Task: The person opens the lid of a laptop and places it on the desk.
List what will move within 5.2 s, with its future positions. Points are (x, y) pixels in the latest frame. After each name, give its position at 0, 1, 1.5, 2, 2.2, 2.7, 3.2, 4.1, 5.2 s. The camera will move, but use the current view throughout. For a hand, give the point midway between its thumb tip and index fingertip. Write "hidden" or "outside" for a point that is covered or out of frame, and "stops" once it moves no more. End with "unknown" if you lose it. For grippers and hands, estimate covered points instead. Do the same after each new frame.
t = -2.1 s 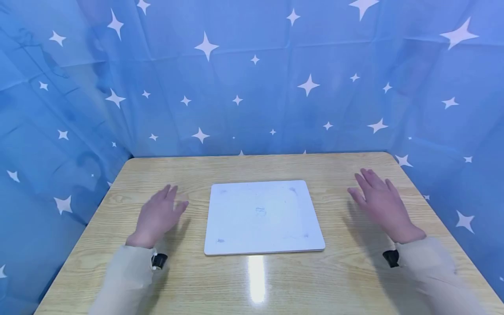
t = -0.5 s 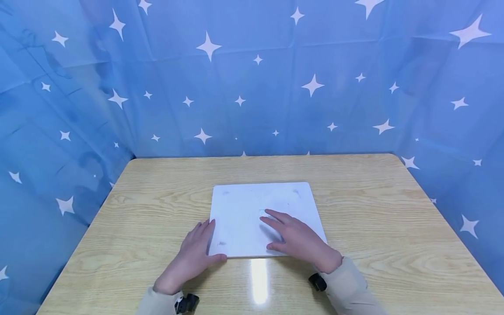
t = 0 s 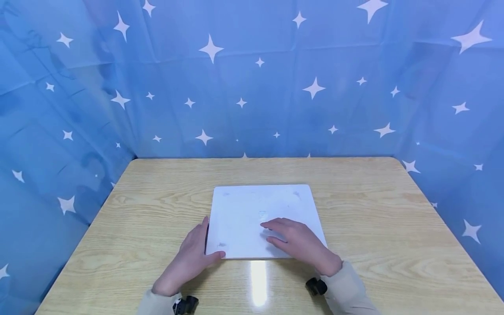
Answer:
right hand: (271, 234) (270, 241) (268, 244) (269, 245) (269, 245) (270, 246) (271, 245) (270, 241) (275, 242)

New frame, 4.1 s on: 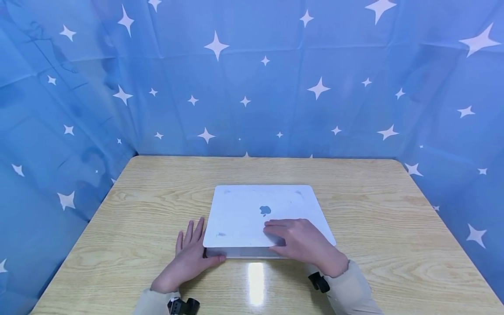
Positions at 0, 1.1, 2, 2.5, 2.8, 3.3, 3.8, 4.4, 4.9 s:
right hand: (273, 241) (278, 243) (274, 241) (272, 231) (272, 226) (279, 221) (275, 211) (273, 198) (274, 189)

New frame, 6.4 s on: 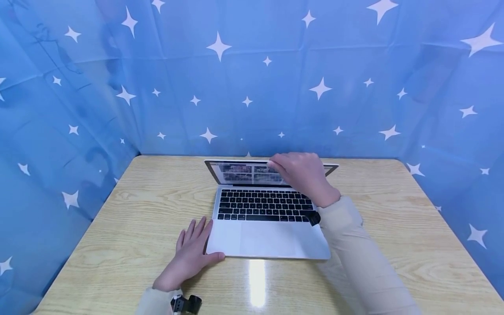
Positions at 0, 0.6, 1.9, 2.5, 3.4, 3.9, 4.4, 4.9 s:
silver laptop: (268, 207) (266, 205) (265, 200) (265, 198) stops
right hand: (276, 166) (275, 158) (273, 140) (273, 135) (274, 135) (277, 136) stops

